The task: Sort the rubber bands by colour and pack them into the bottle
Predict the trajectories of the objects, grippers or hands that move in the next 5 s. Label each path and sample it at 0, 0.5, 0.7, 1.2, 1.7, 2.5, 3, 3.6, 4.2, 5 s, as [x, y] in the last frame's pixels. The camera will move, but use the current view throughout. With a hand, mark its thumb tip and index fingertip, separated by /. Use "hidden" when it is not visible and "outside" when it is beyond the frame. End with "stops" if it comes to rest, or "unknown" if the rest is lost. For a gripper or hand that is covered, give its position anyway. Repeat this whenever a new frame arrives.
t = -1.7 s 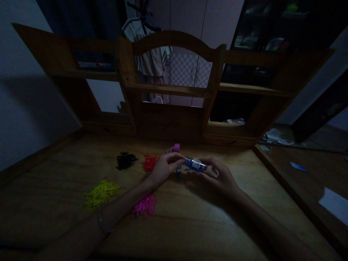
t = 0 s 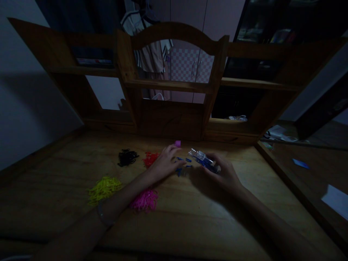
clear plastic bottle: [206, 161] [206, 159] [206, 159] [202, 163] [200, 166] [204, 160] [207, 158] [206, 159] [206, 160] [200, 165]
left hand: [186, 162]/[185, 152] [180, 169]/[183, 164] [181, 168]/[183, 166] [181, 158]/[181, 154] [183, 157]/[183, 156] [181, 152]/[184, 151] [189, 169]/[193, 170] [180, 158]/[183, 158] [179, 160]/[178, 162] [185, 158]/[184, 156]
right hand: [204, 167]/[204, 158] [204, 166]/[205, 157] [204, 166]/[205, 157] [202, 170]/[200, 159] [200, 174]/[198, 162] [203, 167]/[203, 158] [204, 164]/[205, 155] [204, 165]/[205, 157] [203, 166]/[203, 158] [200, 172]/[198, 159]

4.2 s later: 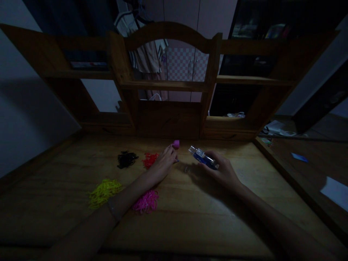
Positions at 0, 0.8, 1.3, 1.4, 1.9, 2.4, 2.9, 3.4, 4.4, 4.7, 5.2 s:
clear plastic bottle: [204, 158] [199, 163] [199, 165] [199, 164] [215, 151] [204, 164] [197, 166] [173, 164] [172, 164] [171, 163] [174, 158]
blue rubber bands: [207, 161] [205, 167] [202, 168] [200, 167] [203, 160] [210, 165] [204, 169] [180, 163] [180, 165] [178, 166] [180, 161]
red rubber bands: [150, 159] [150, 159] [150, 159] [150, 159] [150, 159] [150, 159] [150, 159] [142, 162] [150, 162] [148, 161] [152, 154]
left hand: [178, 160]/[178, 161] [184, 157]/[182, 155] [185, 157]/[181, 154] [185, 158]/[181, 155] [171, 145]/[174, 144] [157, 141]/[162, 139] [155, 177]/[158, 150] [157, 174]/[156, 156] [156, 164]/[159, 162] [158, 160]/[157, 157] [155, 156]/[161, 153]
right hand: [202, 164]/[202, 156] [200, 171]/[197, 158] [199, 174]/[196, 161] [199, 175]/[196, 162] [211, 159]/[209, 148] [204, 169]/[199, 155] [199, 172]/[192, 157] [174, 168]/[173, 161] [175, 171]/[171, 159] [176, 171]/[171, 158] [178, 167]/[174, 153]

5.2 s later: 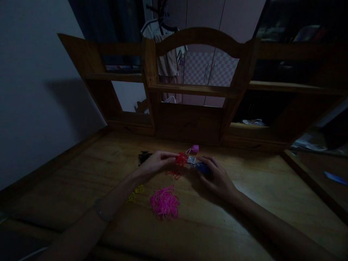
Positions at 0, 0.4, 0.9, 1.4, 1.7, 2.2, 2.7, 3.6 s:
clear plastic bottle: [196, 164] [195, 166] [193, 169] [193, 166] [195, 165] [193, 167] [198, 164] [207, 156]
red rubber bands: [181, 159] [181, 161] [179, 162] [180, 161] [181, 160] [181, 163] [191, 162] [209, 158]
left hand: [177, 160]/[181, 157] [176, 161]/[177, 160] [179, 164]/[176, 155] [177, 160]/[176, 156] [176, 157]/[178, 155] [178, 161]/[176, 157] [183, 164]/[187, 158] [162, 144]/[169, 144]
right hand: [200, 174]/[197, 159] [199, 178]/[195, 163] [198, 179]/[194, 164] [198, 176]/[194, 163] [199, 175]/[196, 161] [199, 177]/[195, 163] [199, 172]/[197, 159] [205, 166]/[207, 156]

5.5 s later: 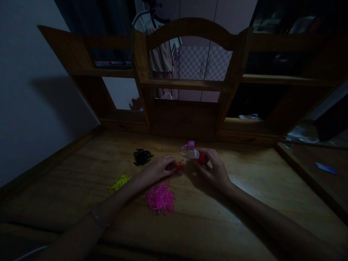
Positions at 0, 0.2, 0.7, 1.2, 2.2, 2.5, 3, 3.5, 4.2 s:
clear plastic bottle: [197, 156] [197, 156] [195, 160] [193, 159] [192, 164] [203, 150] stops
red rubber bands: [202, 158] [202, 157] [199, 161] [198, 161] [195, 166] [204, 154] stops
left hand: [178, 171]/[179, 168] [176, 168]/[176, 167] [179, 162]/[178, 162] [177, 157]/[178, 156] [169, 152]/[171, 145] [159, 151]/[164, 146] [166, 174]/[166, 168] [171, 169]/[172, 171] [183, 175]/[185, 156]
right hand: [198, 163]/[196, 152] [202, 161]/[196, 150] [201, 164]/[193, 154] [197, 165]/[191, 154] [193, 172]/[190, 159] [201, 158]/[202, 150] stops

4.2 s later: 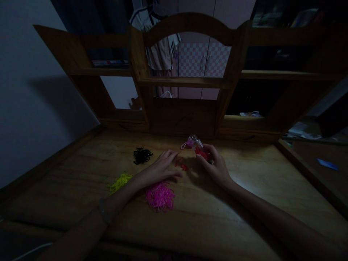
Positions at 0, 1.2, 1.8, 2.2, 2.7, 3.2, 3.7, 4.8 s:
clear plastic bottle: [201, 149] [193, 157] [191, 158] [192, 158] [205, 146] [203, 149] [194, 155] [204, 157]
red rubber bands: [202, 154] [198, 158] [196, 159] [196, 160] [207, 151] [206, 152] [199, 157] [208, 160]
left hand: [183, 172]/[185, 154] [171, 152]/[173, 153] [177, 156]/[175, 154] [176, 152]/[175, 147] [178, 158]/[178, 157] [176, 160]/[177, 161] [176, 154]/[176, 155] [175, 164]/[174, 165]
right hand: [199, 155]/[200, 147] [195, 162]/[193, 152] [193, 165]/[189, 154] [193, 165]/[189, 153] [203, 153]/[206, 145] [201, 155]/[203, 146] [198, 161]/[193, 151] [202, 163]/[201, 152]

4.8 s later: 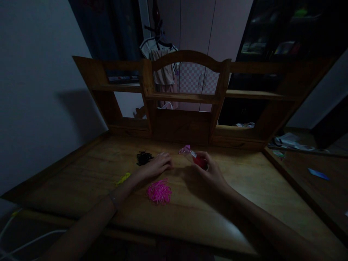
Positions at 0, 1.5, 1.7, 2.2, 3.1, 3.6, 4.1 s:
clear plastic bottle: [197, 159] [188, 192] [184, 193] [181, 193] [187, 184] [190, 181] [191, 181]
blue rubber bands: hidden [202, 193] [198, 195] [195, 197] [201, 188] [204, 187] [205, 186]
red rubber bands: [201, 162] [192, 192] [188, 193] [186, 194] [189, 186] [191, 183] [195, 183]
pink rubber bands: [159, 191] [160, 192] [158, 192] [164, 191] [171, 180] [176, 177] [178, 176]
left hand: [173, 165]/[172, 167] [160, 202]/[158, 180] [158, 197]/[160, 185] [160, 193]/[163, 191] [163, 178]/[164, 177] [165, 175]/[171, 173] [172, 172]/[167, 163]
right hand: [195, 164]/[195, 155] [193, 200]/[186, 188] [188, 201]/[182, 188] [184, 202]/[178, 188] [187, 193]/[185, 178] [189, 189]/[187, 175] [190, 189]/[188, 175]

